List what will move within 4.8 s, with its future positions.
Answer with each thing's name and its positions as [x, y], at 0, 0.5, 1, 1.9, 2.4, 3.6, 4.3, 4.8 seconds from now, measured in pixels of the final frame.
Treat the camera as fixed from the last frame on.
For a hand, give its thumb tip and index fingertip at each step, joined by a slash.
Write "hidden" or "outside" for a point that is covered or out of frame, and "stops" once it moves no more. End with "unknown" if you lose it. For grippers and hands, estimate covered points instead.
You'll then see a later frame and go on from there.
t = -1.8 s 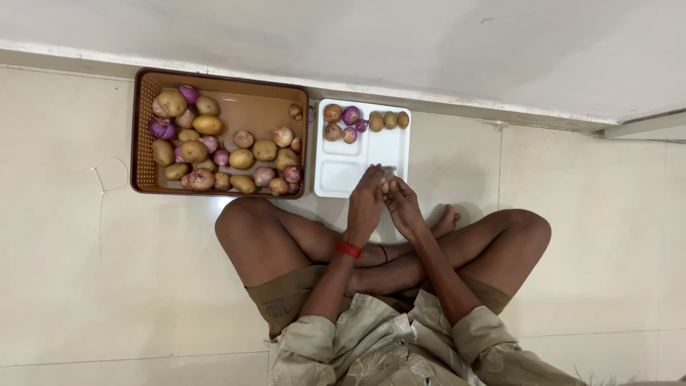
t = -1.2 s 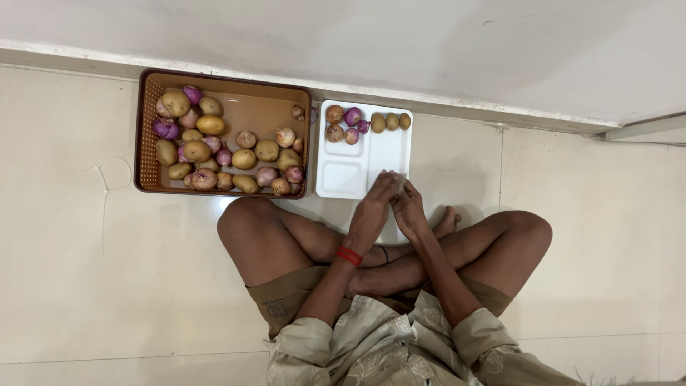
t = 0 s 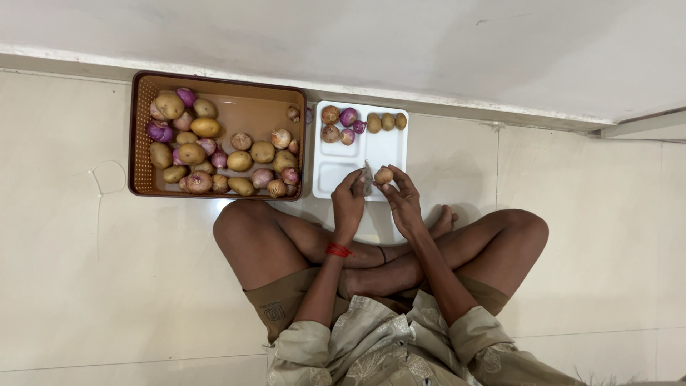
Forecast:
small grey cloth scrap: [366, 180] [389, 176] [383, 176] [379, 184] [389, 177] [388, 174] [390, 173] [386, 183]
left hand: [362, 177]/[361, 170] [374, 199]/[388, 176] [373, 194]/[385, 171] [374, 185]/[376, 174] [374, 196]/[388, 174] [375, 195]/[387, 172] [377, 195]/[389, 172] [376, 193]/[382, 177]
right hand: [386, 185]/[388, 167] [384, 189]/[389, 172] [381, 193]/[387, 175] [395, 179]/[391, 170] [385, 190]/[390, 172] [384, 188]/[388, 173] [384, 191]/[389, 173] [404, 175]/[393, 174]

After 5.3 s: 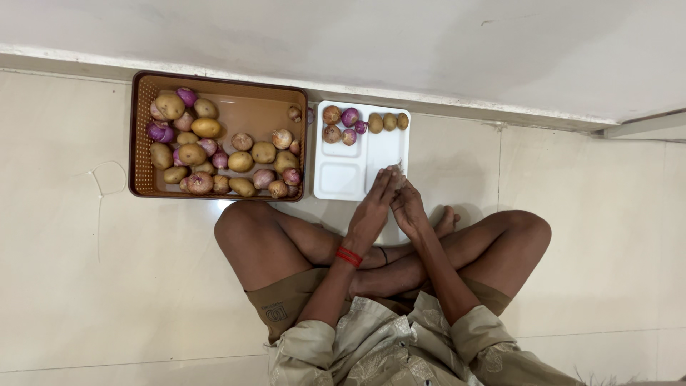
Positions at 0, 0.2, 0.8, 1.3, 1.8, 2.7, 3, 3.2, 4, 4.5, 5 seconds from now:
small grey cloth scrap: [399, 169] [388, 167] [392, 174] [385, 171] [389, 172] [380, 186] [382, 187] [374, 179] [402, 171] [394, 173] [391, 168]
left hand: [379, 201]/[394, 173] [377, 196]/[390, 167] [376, 202]/[394, 176] [375, 198]/[388, 171] [374, 198]/[390, 170] [378, 183]/[384, 176] [374, 184]/[379, 177] [368, 181]/[371, 170] [385, 204]/[402, 179] [384, 198]/[399, 171] [378, 199]/[390, 167]

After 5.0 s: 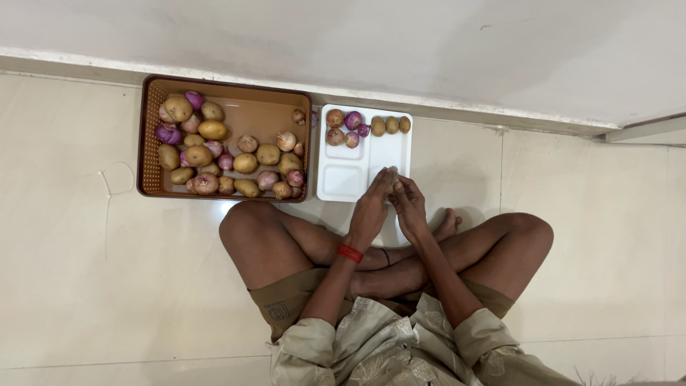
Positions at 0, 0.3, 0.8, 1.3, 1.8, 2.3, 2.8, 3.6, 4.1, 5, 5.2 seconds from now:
small grey cloth scrap: [392, 172] [391, 175] [392, 178] [390, 176] [393, 187] [388, 177] [396, 181] [387, 182] [395, 183] [399, 195] [388, 186]
left hand: [379, 202]/[392, 170] [378, 199]/[393, 171] [378, 202]/[392, 174] [378, 193]/[387, 170] [382, 204]/[391, 183] [384, 199]/[390, 173] [383, 198]/[395, 176] [381, 198]/[390, 177] [385, 203]/[397, 181] [393, 201]/[402, 187] [385, 192]/[395, 180]
right hand: [398, 185]/[392, 178] [390, 191]/[391, 179] [389, 194]/[404, 168] [392, 193]/[403, 170] [414, 179]/[402, 177] [406, 181]/[395, 176] [400, 184]/[393, 181] [405, 182]/[392, 180] [405, 182]/[392, 179] [406, 184]/[393, 183] [404, 183]/[392, 185]

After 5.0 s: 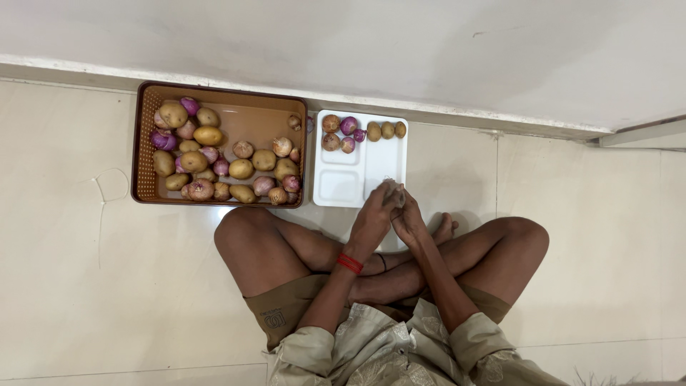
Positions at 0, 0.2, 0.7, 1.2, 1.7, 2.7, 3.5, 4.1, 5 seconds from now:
small grey cloth scrap: [396, 198] [384, 189] [383, 188] [394, 194] [377, 194] [390, 189] [382, 185] [369, 190] [383, 185]
left hand: [389, 204]/[399, 191] [382, 196]/[391, 184] [380, 200]/[389, 184] [385, 207]/[397, 190] [375, 192]/[381, 181] [382, 200]/[391, 188] [379, 203]/[389, 190] [368, 187]/[365, 180] [378, 197]/[383, 179]
right hand: [402, 187]/[389, 186] [401, 187]/[389, 188] [402, 185]/[388, 186] [403, 186]/[389, 186] [403, 187]/[389, 183] [395, 192]/[387, 182] [388, 196]/[386, 179] [389, 192]/[392, 175] [394, 189]/[387, 177]

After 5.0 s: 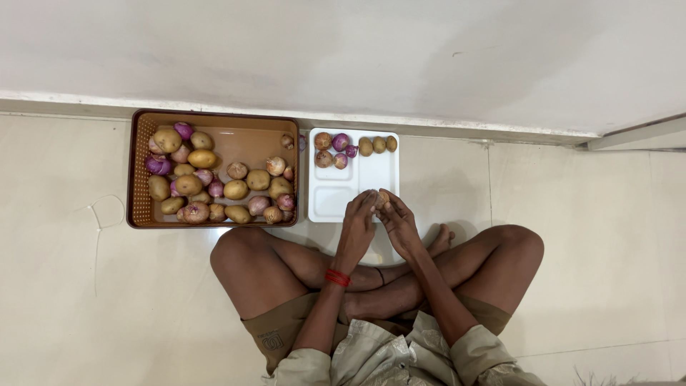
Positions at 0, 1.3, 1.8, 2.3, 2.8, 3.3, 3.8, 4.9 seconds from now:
left hand: [370, 211]/[375, 194] [375, 218]/[381, 202] [372, 217]/[378, 204] [365, 204]/[371, 197] [364, 202]/[370, 194] [374, 214]/[381, 202] [379, 218]/[386, 204] [376, 212]/[382, 200]
right hand: [387, 203]/[380, 191] [379, 214]/[378, 197] [376, 216]/[378, 198] [378, 212]/[380, 192] [389, 204]/[381, 193] [386, 207]/[380, 195] [388, 208]/[384, 195] [396, 200]/[384, 198]

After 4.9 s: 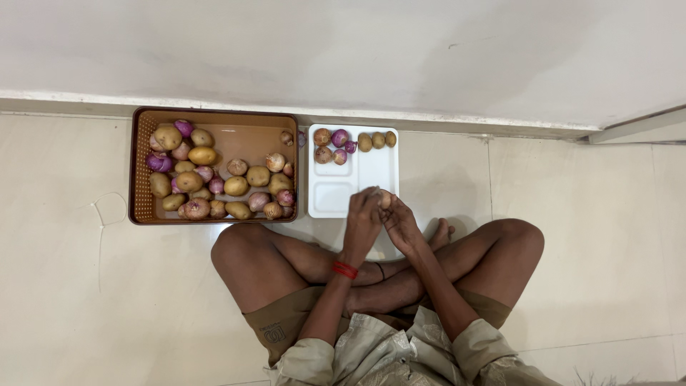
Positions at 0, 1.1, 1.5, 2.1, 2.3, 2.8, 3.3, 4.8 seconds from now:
small tan onion: [385, 199] [383, 203] [387, 202] [389, 199] [388, 199] [388, 198] [387, 198] [351, 192]
small grey cloth scrap: [376, 196] [377, 195] [377, 197] [377, 199] [390, 196] [382, 197] [374, 198] [339, 205]
left hand: [375, 208]/[381, 196] [378, 213]/[384, 199] [378, 212]/[385, 198] [375, 206]/[381, 193] [389, 218]/[398, 202] [383, 206]/[387, 195] [369, 204]/[375, 193] [346, 209]/[343, 198]
right hand: [395, 197]/[383, 195] [391, 199]/[379, 191] [392, 199]/[381, 191] [400, 195]/[386, 192] [398, 198]/[385, 195] [395, 197]/[380, 193] [400, 194]/[385, 190] [353, 198]/[353, 182]

